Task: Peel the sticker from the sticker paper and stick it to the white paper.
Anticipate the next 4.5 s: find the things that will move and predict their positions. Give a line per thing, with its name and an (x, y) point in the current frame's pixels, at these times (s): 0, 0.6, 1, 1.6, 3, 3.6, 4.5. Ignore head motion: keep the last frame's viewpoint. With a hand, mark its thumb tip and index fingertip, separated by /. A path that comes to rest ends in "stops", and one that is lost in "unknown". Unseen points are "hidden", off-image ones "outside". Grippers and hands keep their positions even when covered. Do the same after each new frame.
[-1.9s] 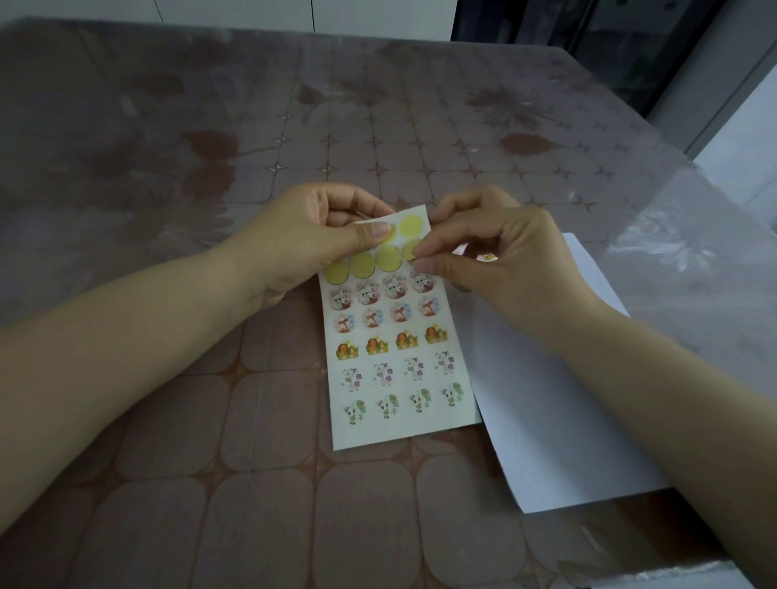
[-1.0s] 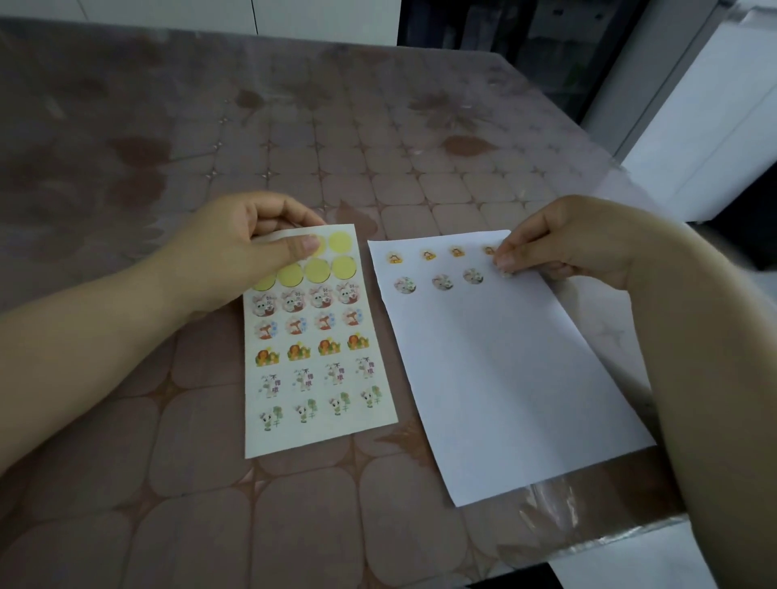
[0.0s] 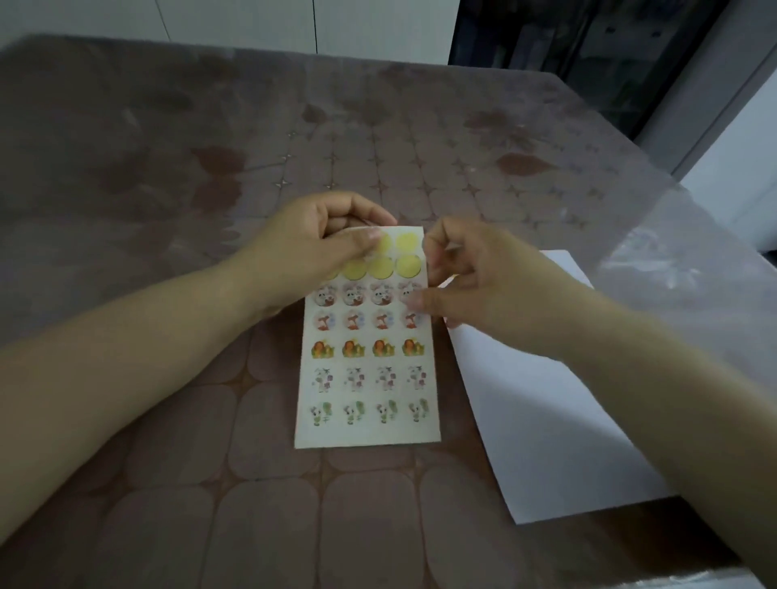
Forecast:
sticker sheet: (368, 330) (426, 285) (422, 293) (427, 293) (423, 301) (410, 304) (383, 310)
round pink cat sticker: (324, 294) (324, 294) (324, 294) (388, 259) (389, 268) (450, 230) (492, 339)
left hand: (384, 231)/(397, 223) (382, 254)/(391, 193) (383, 247)/(388, 180) (381, 235)/(370, 143) (379, 242)/(370, 186) (370, 248)/(369, 161) (350, 279)/(364, 223)
right hand: (396, 297)/(434, 275) (386, 278)/(394, 220) (374, 271)/(381, 234) (389, 249)/(390, 225) (389, 254)/(386, 253) (440, 221)/(449, 224) (459, 324)/(464, 323)

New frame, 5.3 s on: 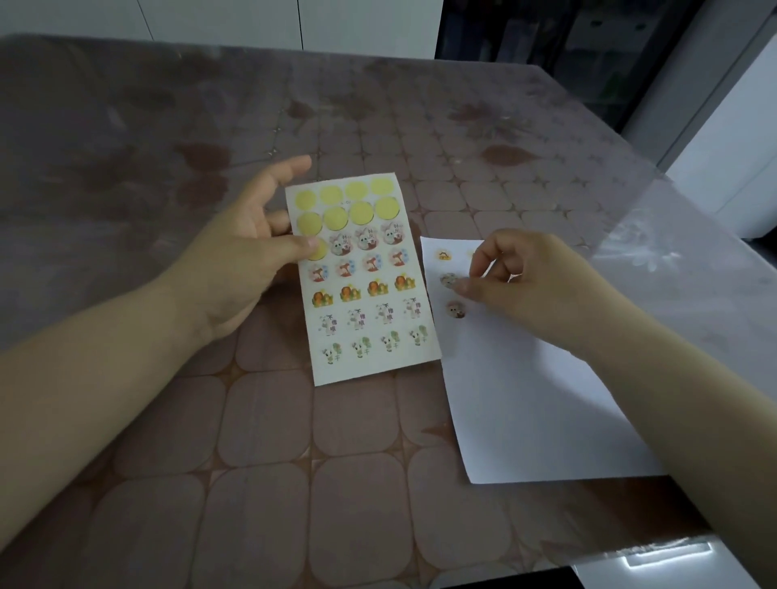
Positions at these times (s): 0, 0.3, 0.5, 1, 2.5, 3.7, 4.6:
sticker sheet: (361, 274) (366, 284) (371, 293) (376, 299) (373, 302) (351, 292) (351, 291)
white paper: (539, 347) (535, 345) (526, 324) stops
round pink cat sticker: (341, 243) (341, 243) (341, 243) (341, 243) (347, 260) (494, 283) (489, 286)
left hand: (317, 242)/(318, 157) (323, 247)/(321, 162) (333, 250)/(332, 164) (342, 248)/(337, 170) (338, 235)/(334, 181) (327, 228)/(315, 168) (326, 229)/(314, 169)
right hand: (448, 280)/(470, 278) (461, 394)/(441, 250) (468, 364)/(440, 231) (352, 251)/(351, 229) (351, 241)/(350, 244) (479, 277)/(482, 275) (474, 279)/(504, 260)

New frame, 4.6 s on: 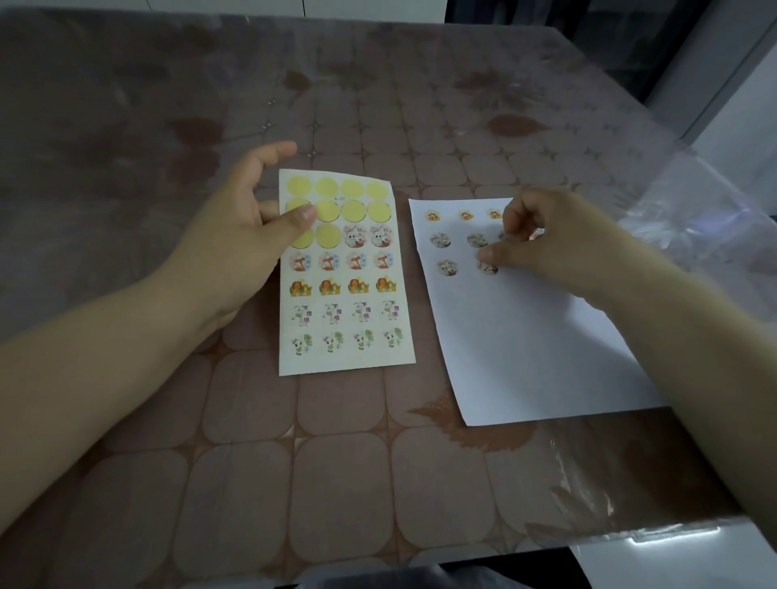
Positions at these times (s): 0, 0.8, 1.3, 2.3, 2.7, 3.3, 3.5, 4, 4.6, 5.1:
round pink cat sticker: (354, 237) (354, 237) (360, 237) (520, 248) (527, 264) stops
round pink cat sticker: (380, 237) (380, 237) (380, 237) (380, 237) (380, 237) (380, 237) (380, 237) (384, 232) (382, 228) (430, 186)
left hand: (315, 205)/(302, 141) (318, 199)/(332, 127) (349, 218)/(345, 140) (334, 218)/(334, 145) (334, 216)/(331, 145) (334, 219)/(331, 147) (337, 218)/(333, 144) (339, 214)/(339, 137) (340, 216)/(343, 147) (338, 218)/(341, 143)
right hand: (472, 258)/(504, 237) (358, 232)/(361, 196) (355, 228)/(354, 206) (508, 257)/(505, 242) (508, 255)/(514, 249) (502, 242)/(530, 219) (416, 242)/(424, 228) (382, 242)/(378, 213) (384, 232)/(380, 221) (419, 187)/(426, 184)

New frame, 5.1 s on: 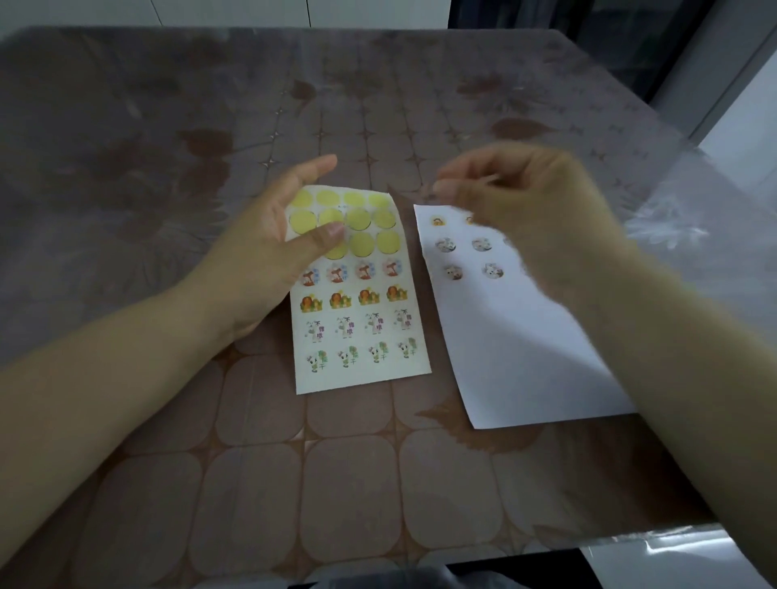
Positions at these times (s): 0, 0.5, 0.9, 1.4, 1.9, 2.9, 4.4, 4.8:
sticker sheet: (352, 284) (351, 284) (349, 285) (352, 285) (363, 272) (368, 256) (372, 269) (359, 251)
round pink cat sticker: (433, 193) (563, 266) stops
round red and blue sticker: (310, 276) (310, 276) (310, 276) (310, 276) (310, 276) (331, 254) (332, 254) (419, 207)
left hand: (345, 224)/(346, 151) (342, 225)/(347, 153) (340, 226)/(346, 153) (329, 213)/(345, 149) (328, 207)/(339, 152) (329, 220)/(331, 146) (337, 223)/(337, 139) (320, 215)/(326, 140)
right hand: (423, 193)/(430, 190) (549, 267)/(547, 259) (551, 258)/(554, 253) (538, 238)/(566, 224) (317, 275)/(332, 237) (329, 250)/(327, 234) (331, 249)/(343, 250) (408, 209)/(422, 207)

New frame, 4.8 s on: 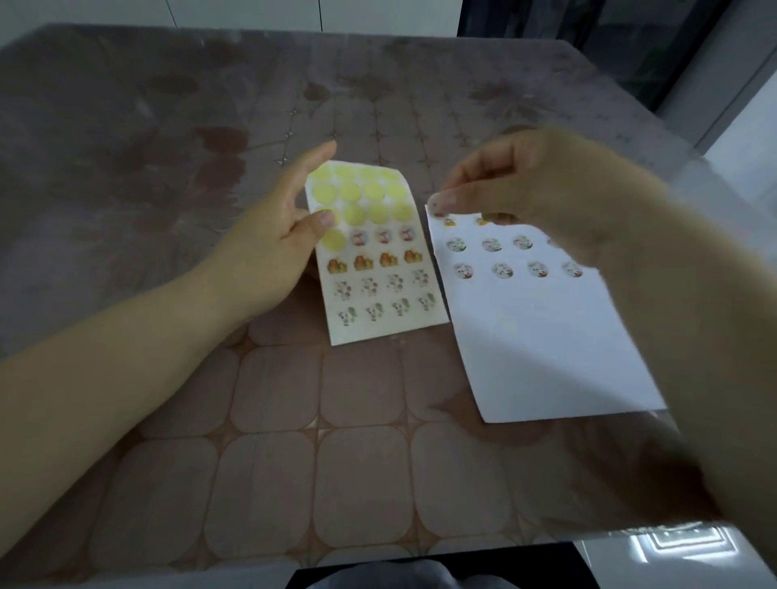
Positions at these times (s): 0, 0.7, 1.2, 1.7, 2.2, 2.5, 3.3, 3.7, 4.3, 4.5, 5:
sticker sheet: (373, 248) (367, 242) (372, 242) (385, 261) (384, 259) (388, 265) (383, 265) (397, 270) (391, 272) stops
round red and blue sticker: (437, 204) (476, 299) stops
round red and blue sticker: (359, 238) (359, 238) (359, 238) (359, 238) (374, 246) (378, 237) (372, 254) (389, 249) (389, 238) (407, 228) (536, 290)
left hand: (336, 212)/(344, 139) (328, 206)/(342, 146) (332, 208)/(346, 147) (341, 213)/(358, 147) (356, 215)/(363, 155) (359, 216)/(360, 137) (353, 219)/(354, 149) (385, 259)/(364, 150) (399, 287)/(386, 158) (391, 288)/(381, 162) (387, 261)/(379, 161)
right hand: (425, 207)/(437, 206) (460, 288)/(468, 289) (449, 276)/(475, 253) (367, 245)/(373, 209) (364, 241)/(363, 229) (366, 235)/(371, 213) (360, 251)/(363, 243) (373, 247)/(382, 242) (381, 231)/(386, 234) (399, 219)/(407, 220) (514, 290)/(518, 284)

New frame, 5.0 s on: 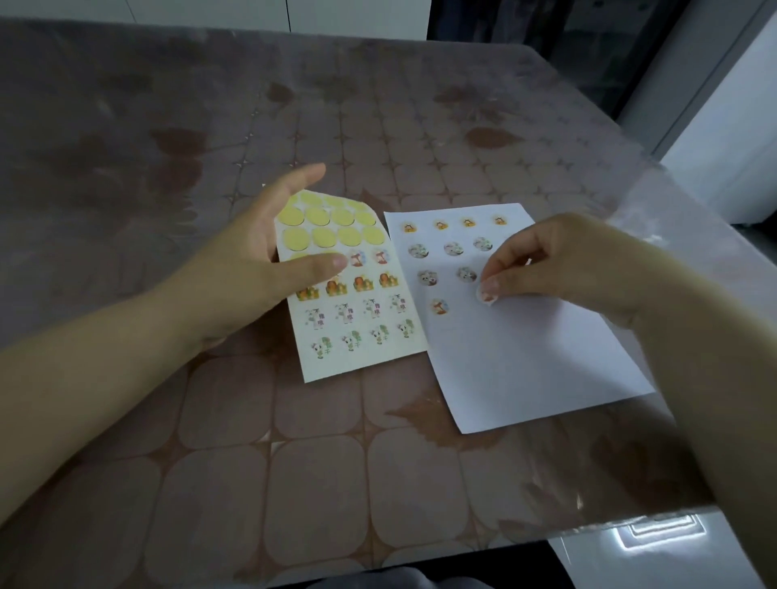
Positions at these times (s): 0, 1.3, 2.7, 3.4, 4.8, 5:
sticker sheet: (346, 274) (333, 277) (341, 291) (340, 292) (341, 286) (341, 286)
round red and blue sticker: (357, 259) (347, 258) (353, 273) (353, 274) (523, 293) (517, 294)
left hand: (342, 266)/(333, 163) (336, 257)/(329, 162) (350, 297)/(334, 167) stops
right hand: (473, 292)/(476, 286) (344, 254)/(350, 226) (345, 266)/(348, 262) (347, 266)/(353, 265) (506, 300)/(503, 288) (500, 296)/(501, 286)

